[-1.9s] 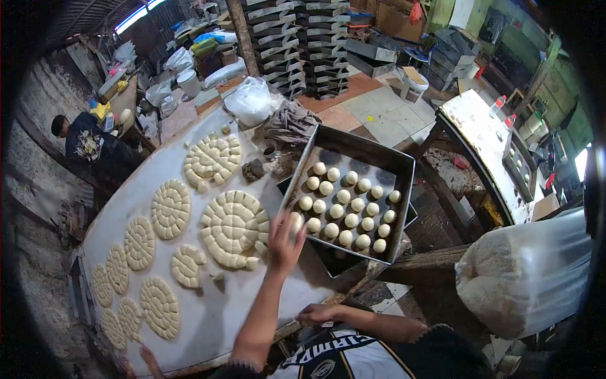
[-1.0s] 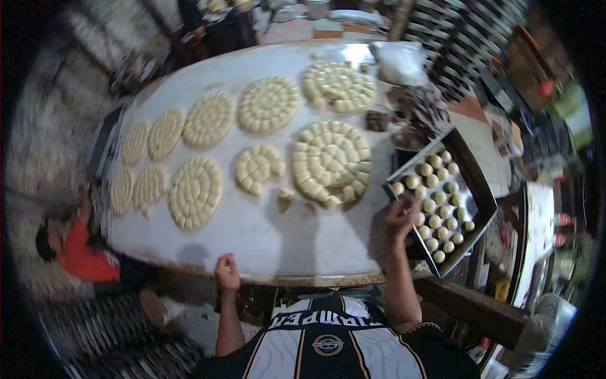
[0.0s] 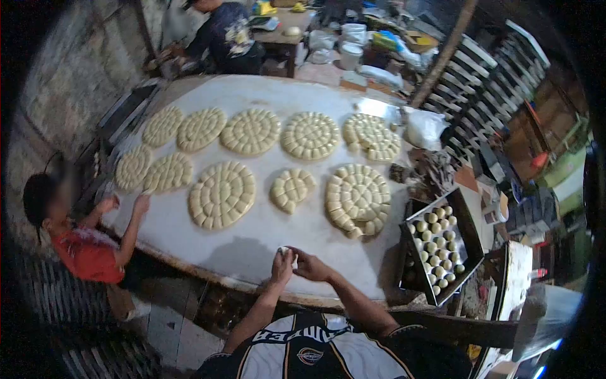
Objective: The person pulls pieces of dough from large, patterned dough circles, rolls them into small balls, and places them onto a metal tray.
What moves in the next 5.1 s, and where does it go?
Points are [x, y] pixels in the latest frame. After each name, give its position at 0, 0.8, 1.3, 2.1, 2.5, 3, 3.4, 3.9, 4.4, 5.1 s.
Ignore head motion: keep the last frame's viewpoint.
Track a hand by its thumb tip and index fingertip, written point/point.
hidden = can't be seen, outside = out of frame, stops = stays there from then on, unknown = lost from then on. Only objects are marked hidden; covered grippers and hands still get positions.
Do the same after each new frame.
small dough ball: [283, 252] [306, 260] [277, 260] [359, 261] [459, 230] [453, 221] stops
small dough ball: [294, 261] [341, 266] [358, 273] [340, 286] [420, 306] [457, 252] hidden hidden hidden [459, 238]
small dough ball: hidden hidden hidden hidden hidden hidden hidden hidden [307, 266] [278, 269]
small dough ball: hidden hidden hidden hidden hidden hidden hidden [281, 212] [320, 270] [369, 281]
left hand: [285, 249]/[286, 248] [313, 257]/[311, 257] [292, 255]/[290, 253] [365, 268]/[366, 258] [460, 236]/[463, 230] [388, 249]/[389, 248] [257, 257]/[256, 256] [248, 279]/[248, 277] [310, 263]/[307, 261] [295, 261]/[293, 261]
right hand: [297, 266]/[295, 247] [341, 267]/[344, 262] [344, 265]/[348, 260] [346, 288]/[345, 289] [439, 301]/[434, 297] [466, 247]/[472, 246] [300, 244]/[304, 227] [277, 209]/[278, 211] [320, 271]/[319, 266] [359, 276]/[366, 271]

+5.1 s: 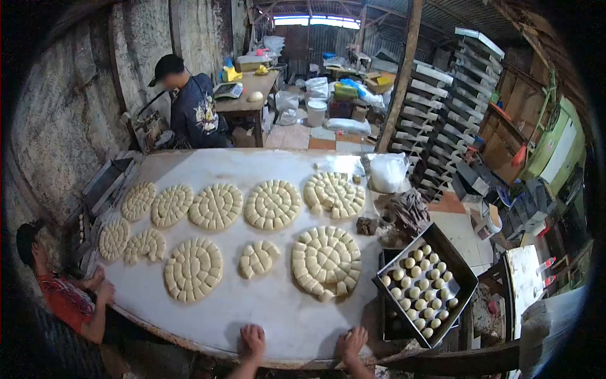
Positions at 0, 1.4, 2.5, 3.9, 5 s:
small dough ball: [252, 337] [249, 335] [454, 282] hidden [451, 279]
small dough ball: [350, 338] [316, 337] [470, 314] hidden [458, 287]
small dough ball: hidden hidden hidden [272, 245] [311, 326]
left hand: [267, 329]/[266, 329] [260, 331]/[257, 330] [454, 287]/[462, 278] [233, 290]/[229, 286] [271, 330]/[271, 330]
right hand: [339, 336]/[345, 329] [305, 333]/[310, 329] [474, 310]/[485, 306] [266, 247]/[273, 239] [313, 326]/[314, 322]

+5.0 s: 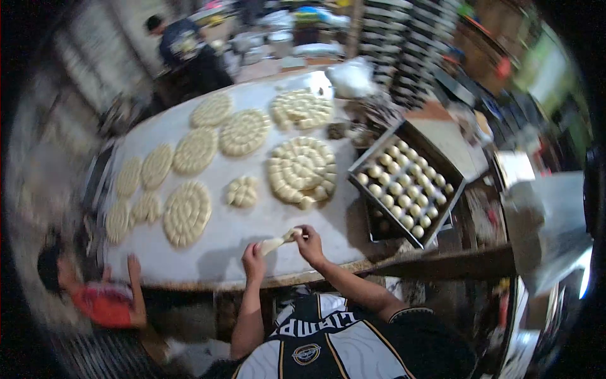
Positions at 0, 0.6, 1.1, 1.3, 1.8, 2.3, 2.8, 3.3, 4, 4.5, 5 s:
small dough ball: [266, 247] [235, 240] [260, 248] [241, 241] [262, 251] [256, 255] [414, 139] [406, 145] stops
small dough ball: [294, 234] [321, 234] [295, 246] [316, 232] [293, 248] [307, 246] [383, 254] [421, 145] [411, 142] stops
small dough ball: hidden hidden hidden hidden hidden hidden hidden hidden [246, 182] [221, 187] [289, 228]
small segmented dough cluster: [242, 191] [242, 191] [242, 191] [242, 191] [242, 191] [242, 191] [242, 191] [242, 191] [242, 191] [226, 199] [246, 206]
left hand: [257, 245]/[259, 246] [242, 232]/[242, 234] [262, 234]/[260, 235] [248, 232]/[247, 232] [260, 238]/[258, 237] [262, 254]/[259, 248] [415, 144]/[417, 135] [382, 156]/[383, 146] [241, 253]/[242, 250] [201, 295]/[202, 293] [231, 274]/[233, 271]
right hand: [296, 233]/[297, 229] [307, 232]/[311, 228] [287, 238]/[288, 230] [300, 230]/[300, 222] [283, 243]/[285, 237] [301, 249]/[299, 242] [384, 247]/[382, 246] [427, 148]/[432, 144] [243, 187]/[242, 173] [216, 191]/[219, 184] [279, 230]/[286, 224]

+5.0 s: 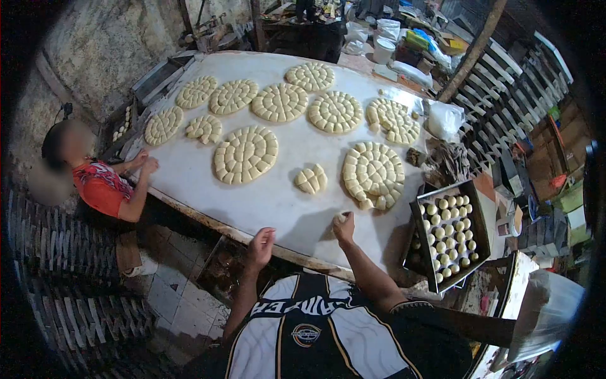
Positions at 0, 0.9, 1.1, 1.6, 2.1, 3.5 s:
small dough ball: hidden [279, 209] [279, 224] [289, 208] [270, 209] [474, 220]
small dough ball: [340, 219] [366, 236] [353, 248] [340, 223] [355, 235] [501, 247]
left hand: [274, 234]/[275, 231] [289, 208]/[286, 208] [291, 216]/[286, 216] [296, 206]/[294, 205] [284, 209]/[282, 209] [474, 224]/[479, 217]
right hand: [331, 215]/[338, 213] [358, 234]/[363, 230] [350, 239]/[357, 235] [336, 224]/[341, 217] [344, 229]/[349, 226] [498, 244]/[506, 247]

